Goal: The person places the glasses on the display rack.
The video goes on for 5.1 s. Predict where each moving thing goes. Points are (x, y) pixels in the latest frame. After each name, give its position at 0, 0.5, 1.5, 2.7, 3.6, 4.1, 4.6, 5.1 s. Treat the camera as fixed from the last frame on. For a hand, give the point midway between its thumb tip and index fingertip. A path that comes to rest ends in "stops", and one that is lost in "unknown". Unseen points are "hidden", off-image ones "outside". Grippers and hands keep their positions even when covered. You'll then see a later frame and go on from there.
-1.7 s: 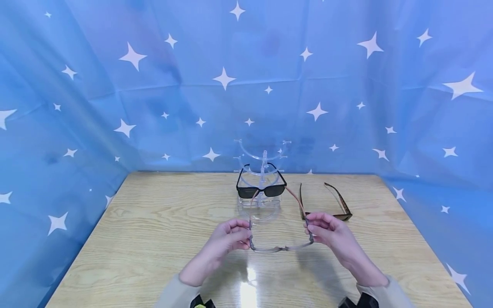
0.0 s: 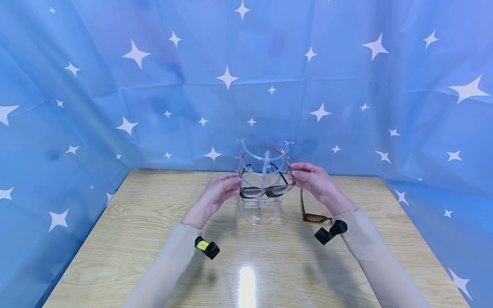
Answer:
thin-framed clear eyeglasses: (266, 190) (264, 177) stops
left hand: (246, 179) (245, 168) (245, 166) (245, 166) (242, 179) (244, 192) (251, 201) (258, 209)
right hand: (297, 170) (294, 163) (294, 163) (294, 163) (302, 179) (303, 192) (306, 199) (311, 206)

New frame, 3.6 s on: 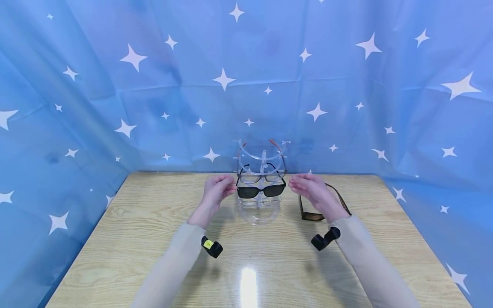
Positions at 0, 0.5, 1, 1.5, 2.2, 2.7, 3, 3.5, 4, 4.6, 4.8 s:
left hand: (239, 179) (242, 192) (249, 201) (256, 209) (276, 217) (293, 219) (298, 216) (306, 213) (309, 210) stops
right hand: (299, 178) (300, 190) (304, 198) (309, 205) (326, 212) (339, 212) (347, 210) (362, 209) (360, 209) (354, 209) (354, 210)

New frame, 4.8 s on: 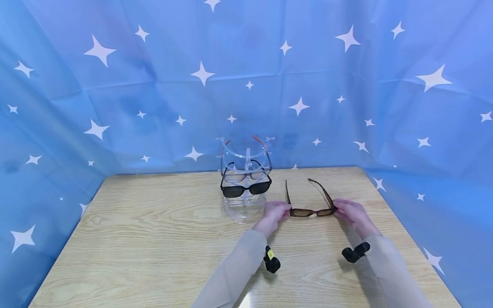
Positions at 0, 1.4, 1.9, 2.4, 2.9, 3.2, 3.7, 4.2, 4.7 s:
brown sunglasses: (314, 211) (320, 231) (321, 244) (309, 257) (290, 265) (279, 267) (263, 270) (257, 264) (257, 252)
left hand: (297, 207) (299, 219) (297, 230) (284, 243) (265, 251) (254, 256) (237, 261) (229, 254) (229, 240)
right hand: (338, 202) (353, 221) (355, 232) (344, 243) (324, 247) (312, 248) (296, 247) (291, 239) (294, 226)

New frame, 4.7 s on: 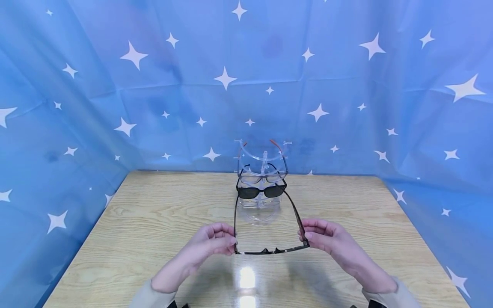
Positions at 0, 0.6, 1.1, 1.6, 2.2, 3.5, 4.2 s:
brown sunglasses: (271, 252) (272, 229) (272, 203) (270, 180) (267, 165) stops
left hand: (243, 240) (243, 217) (244, 191) (244, 169) (242, 156) (243, 152) (243, 151)
right hand: (309, 230) (311, 208) (311, 184) (307, 164) (302, 152) stops

